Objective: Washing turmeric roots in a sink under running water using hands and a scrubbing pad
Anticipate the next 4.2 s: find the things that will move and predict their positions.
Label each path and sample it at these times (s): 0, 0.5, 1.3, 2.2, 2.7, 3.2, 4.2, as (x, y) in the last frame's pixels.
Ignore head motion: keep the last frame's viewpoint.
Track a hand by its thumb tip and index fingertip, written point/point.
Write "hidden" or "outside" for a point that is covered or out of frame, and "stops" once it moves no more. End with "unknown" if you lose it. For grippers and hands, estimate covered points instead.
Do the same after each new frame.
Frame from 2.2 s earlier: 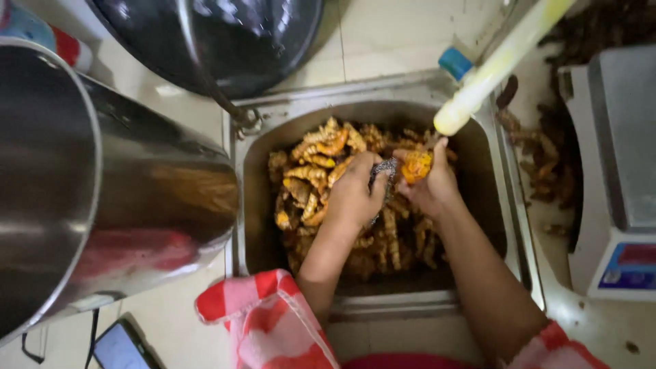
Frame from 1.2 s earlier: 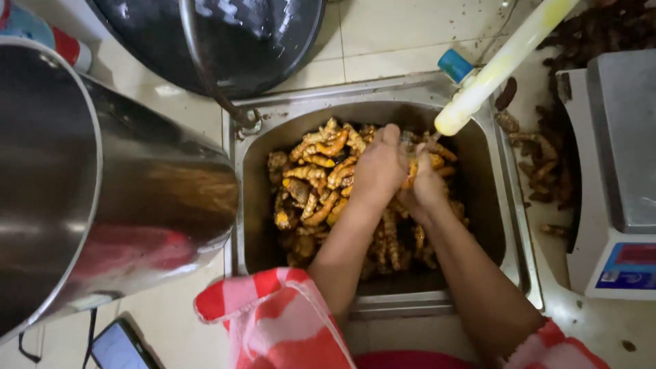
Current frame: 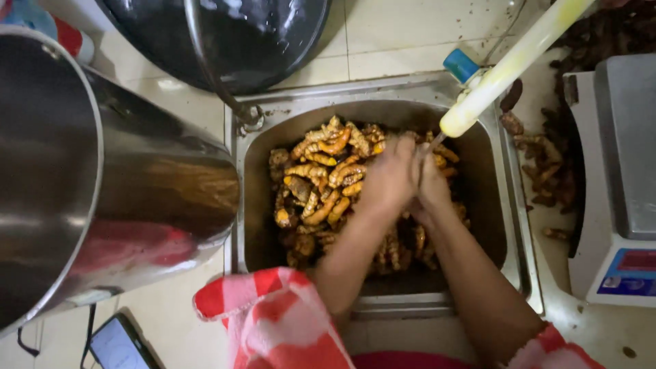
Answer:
steel wool scrubbing pad: (405, 177) (397, 165) (405, 164) (418, 166) (403, 157) (388, 148) (419, 166)
stubby orange turmeric root: (418, 167) (420, 170) (421, 165) hidden hidden (412, 182) hidden
left hand: (419, 161)/(413, 154) (397, 176)/(390, 161) (408, 175)/(401, 168) (420, 172)/(409, 164) (416, 153)/(407, 150) (392, 142)/(381, 139) (417, 158)/(408, 151)
right hand: (424, 144)/(405, 158) (443, 143)/(409, 151) (433, 145)/(415, 157) (425, 149)/(411, 157) (424, 154)/(412, 150) (428, 147)/(415, 156) (417, 152)/(405, 161)

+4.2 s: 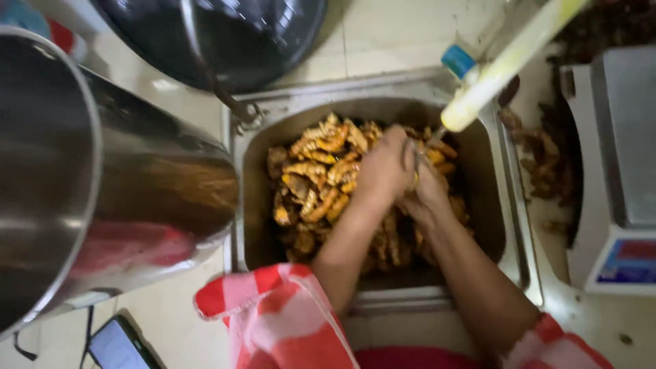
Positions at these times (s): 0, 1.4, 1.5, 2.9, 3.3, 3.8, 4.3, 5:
steel wool scrubbing pad: (417, 159) (406, 142) (397, 154) (417, 159) (425, 174) hidden hidden hidden
stubby orange turmeric root: hidden (414, 170) (412, 174) (428, 165) (431, 170) (431, 172) (424, 178) (439, 173)
left hand: (415, 151)/(406, 145) (408, 149)/(400, 145) (398, 142)/(391, 137) (417, 165)/(409, 156) (424, 172)/(414, 168) (424, 165)/(413, 165) (422, 154)/(411, 155) (436, 172)/(424, 170)
right hand: (414, 145)/(402, 154) (420, 140)/(413, 151) (419, 137)/(406, 150) (438, 139)/(424, 154) (444, 141)/(428, 155) (436, 145)/(422, 152) (433, 144)/(422, 156) (437, 143)/(432, 148)

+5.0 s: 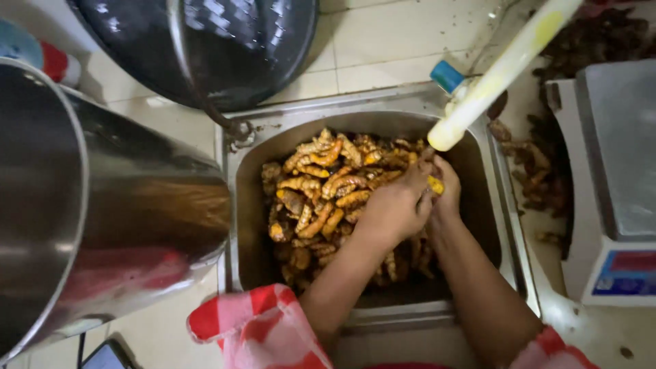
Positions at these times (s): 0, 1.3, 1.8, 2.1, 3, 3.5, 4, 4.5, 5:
steel wool scrubbing pad: hidden (401, 190) (386, 207) (415, 173) (385, 188) (403, 200) (369, 248) (337, 291) (337, 291)
stubby orange turmeric root: (435, 184) (417, 185) (423, 188) (420, 188) (412, 188) (420, 180) (410, 182) (400, 176) (424, 157)
left hand: (431, 185)/(419, 183) (411, 188)/(406, 177) (398, 202)/(396, 193) (418, 178)/(416, 172) (394, 189)/(394, 176) (415, 193)/(407, 185) (387, 210)/(382, 203) (381, 220)/(373, 199) (426, 128)/(436, 140)
right hand: (431, 154)/(426, 160) (418, 159)/(411, 168) (428, 157)/(421, 170) (418, 163)/(408, 172) (414, 161)/(403, 165) (422, 153)/(412, 151) (414, 161)/(411, 154) (421, 154)/(406, 153) (471, 176)/(459, 162)

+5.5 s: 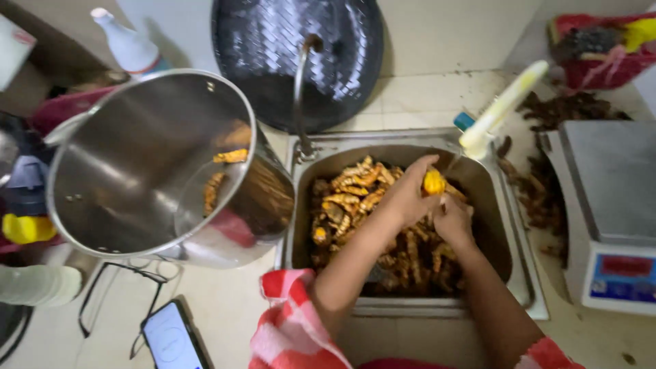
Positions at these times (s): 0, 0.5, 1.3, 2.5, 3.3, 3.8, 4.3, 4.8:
steel wool scrubbing pad: (377, 274) (377, 274) (377, 274) (422, 180) hidden hidden (435, 182) (452, 193)
stubby orange turmeric root: (434, 182) (345, 173) hidden hidden hidden hidden hidden hidden
long ridged turmeric root: hidden hidden (430, 200) (434, 215) (437, 225) (442, 219) (435, 211) (447, 225)
left hand: (442, 197)/(437, 156) (350, 183)/(343, 151) (410, 214)/(409, 200) (429, 193)/(414, 169) (433, 209)/(427, 198) (441, 196)/(433, 185) (429, 195)/(428, 180) (442, 192)/(437, 185)
right hand: (437, 203)/(439, 199) (429, 207)/(431, 192) (434, 190)/(421, 182) (432, 195)/(426, 190) (431, 200)/(426, 202) (433, 193)/(436, 204) (433, 190)/(428, 190) (453, 184)/(430, 189)

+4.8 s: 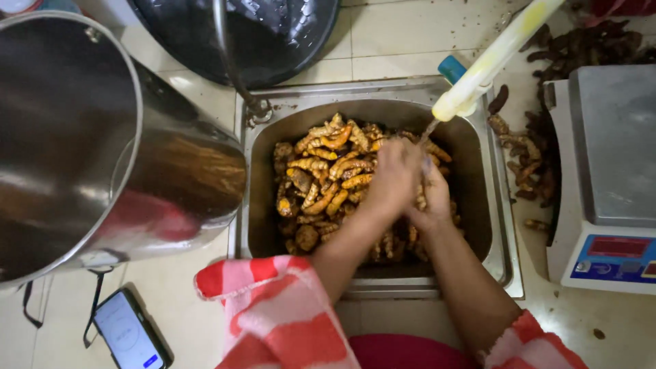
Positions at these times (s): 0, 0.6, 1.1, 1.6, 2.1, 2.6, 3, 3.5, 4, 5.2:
steel wool scrubbing pad: (424, 164) (419, 162) (414, 160) (418, 169) (422, 178) (425, 186) (419, 182) (423, 181) hidden hidden
long ridged turmeric root: (420, 197) (413, 194) (404, 142) (409, 154) (410, 150) (423, 152) (410, 148) (414, 142) (412, 149) (409, 179)
left hand: (417, 157)/(412, 149) (407, 163)/(400, 153) (420, 170)/(411, 151) (415, 187)/(414, 172) (420, 183)/(418, 175) (430, 187)/(427, 179) (423, 182)/(420, 176) (423, 179)/(426, 174) (421, 181)/(425, 175) (411, 149)/(406, 140)
right hand: (430, 148)/(402, 154) (418, 153)/(401, 139) (417, 157)/(402, 152) (415, 155)/(403, 140) (417, 152)/(408, 140) (418, 143)/(406, 152) (406, 143)/(395, 148) (410, 154)/(406, 153) (416, 147)/(408, 157) (409, 155)/(406, 147)

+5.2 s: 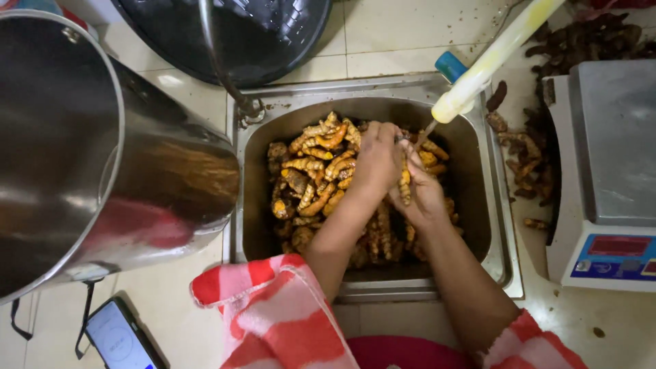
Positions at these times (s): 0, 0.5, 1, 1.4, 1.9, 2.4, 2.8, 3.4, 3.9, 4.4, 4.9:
steel wool scrubbing pad: hidden hidden hidden hidden (386, 214) (406, 156) (379, 182) (343, 218) stops
long ridged turmeric root: (405, 180) (411, 178) (411, 183) (410, 183) (416, 168) (410, 174) (400, 179) (401, 170) (420, 134) (350, 189) (352, 222)
left hand: (407, 150)/(401, 140) (410, 153)/(410, 147) (411, 154)/(408, 146) (414, 153)/(407, 142) (404, 213)/(400, 202) (411, 163)/(406, 156) (400, 149)/(396, 140) (404, 205)/(393, 170) (432, 136)/(429, 134) (340, 207)/(349, 192) (340, 228)/(359, 220)
right hand: (405, 156)/(402, 148) (414, 153)/(404, 141) (414, 151)/(404, 151) (414, 153)/(403, 145) (419, 154)/(411, 141) (418, 155)/(404, 151) (401, 157)/(399, 139) (419, 146)/(398, 149) (420, 161)/(416, 161) (418, 162)/(420, 154) (408, 138)/(394, 140)

